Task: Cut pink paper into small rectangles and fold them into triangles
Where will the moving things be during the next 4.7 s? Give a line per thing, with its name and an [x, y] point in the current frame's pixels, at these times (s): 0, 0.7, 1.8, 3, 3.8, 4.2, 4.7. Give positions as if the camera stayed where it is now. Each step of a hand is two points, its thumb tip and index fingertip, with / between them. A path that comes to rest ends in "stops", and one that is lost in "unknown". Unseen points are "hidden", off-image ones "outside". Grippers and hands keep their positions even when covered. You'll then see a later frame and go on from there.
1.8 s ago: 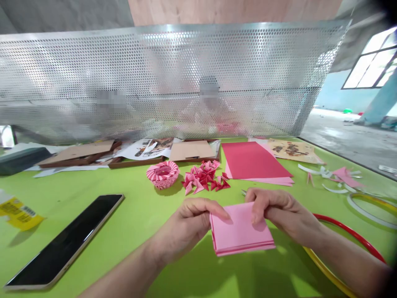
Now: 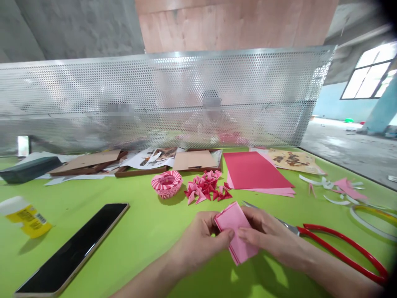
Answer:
stack of small pink paper: [237, 232] [239, 227] [230, 219] [233, 222] [238, 228] [237, 218] [242, 210]
left hand: [243, 232]/[241, 239] [241, 225]/[244, 233] [229, 215]/[233, 228] [236, 226]/[236, 227] [239, 229]/[241, 238] [240, 221]/[238, 231] [246, 211]/[240, 225]
right hand: [236, 238]/[229, 231] [238, 218]/[245, 235] [236, 221]/[249, 241] [236, 222]/[242, 239] [242, 209]/[247, 223] [239, 215]/[251, 229] [243, 207]/[252, 218]

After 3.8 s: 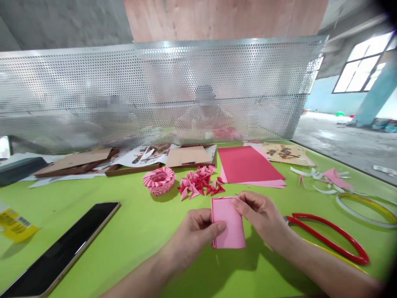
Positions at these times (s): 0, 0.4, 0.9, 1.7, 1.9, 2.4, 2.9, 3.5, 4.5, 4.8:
stack of small pink paper: [228, 222] [228, 211] [233, 204] [232, 208] [233, 210] stops
left hand: [229, 223]/[231, 231] [230, 214]/[228, 224] [236, 205]/[231, 218] [227, 209]/[227, 224] [227, 213]/[228, 227] [226, 214]/[228, 227] [227, 217]/[229, 231] [226, 214]/[228, 230] [233, 213]/[236, 218] [233, 212]/[236, 213]
right hand: [232, 202]/[237, 216] [229, 208]/[241, 221] [234, 201]/[243, 211] [234, 204]/[229, 208] [235, 207]/[224, 204] [234, 209]/[223, 206] [235, 212]/[226, 210] [234, 211]/[232, 212] [231, 209]/[226, 212] [231, 212]/[226, 211]

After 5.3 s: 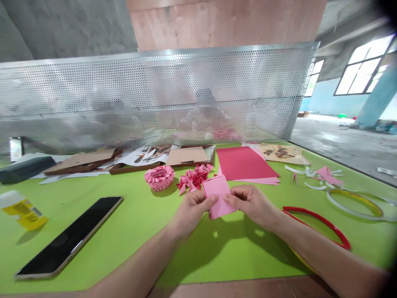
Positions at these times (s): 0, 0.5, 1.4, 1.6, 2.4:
stack of small pink paper: [220, 197] [222, 202] [223, 202] [223, 203] [212, 191]
left hand: [220, 198]/[223, 202] [223, 201]/[227, 207] [223, 204]/[230, 203] [223, 203]/[229, 202] [213, 191]/[217, 193]
right hand: [223, 196]/[236, 210] [225, 190]/[228, 199] [224, 195]/[226, 204] [224, 195]/[229, 205] [226, 188]/[227, 210]

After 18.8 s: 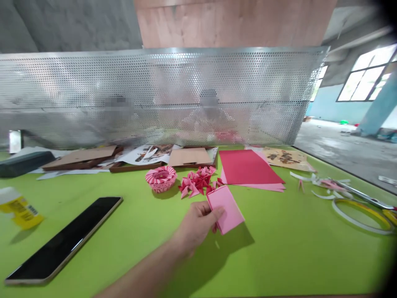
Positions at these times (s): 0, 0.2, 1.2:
stack of small pink paper: [226, 209] [226, 209] [234, 227]
left hand: [229, 208]/[227, 222] [231, 209]/[228, 223] [221, 200]/[219, 197]

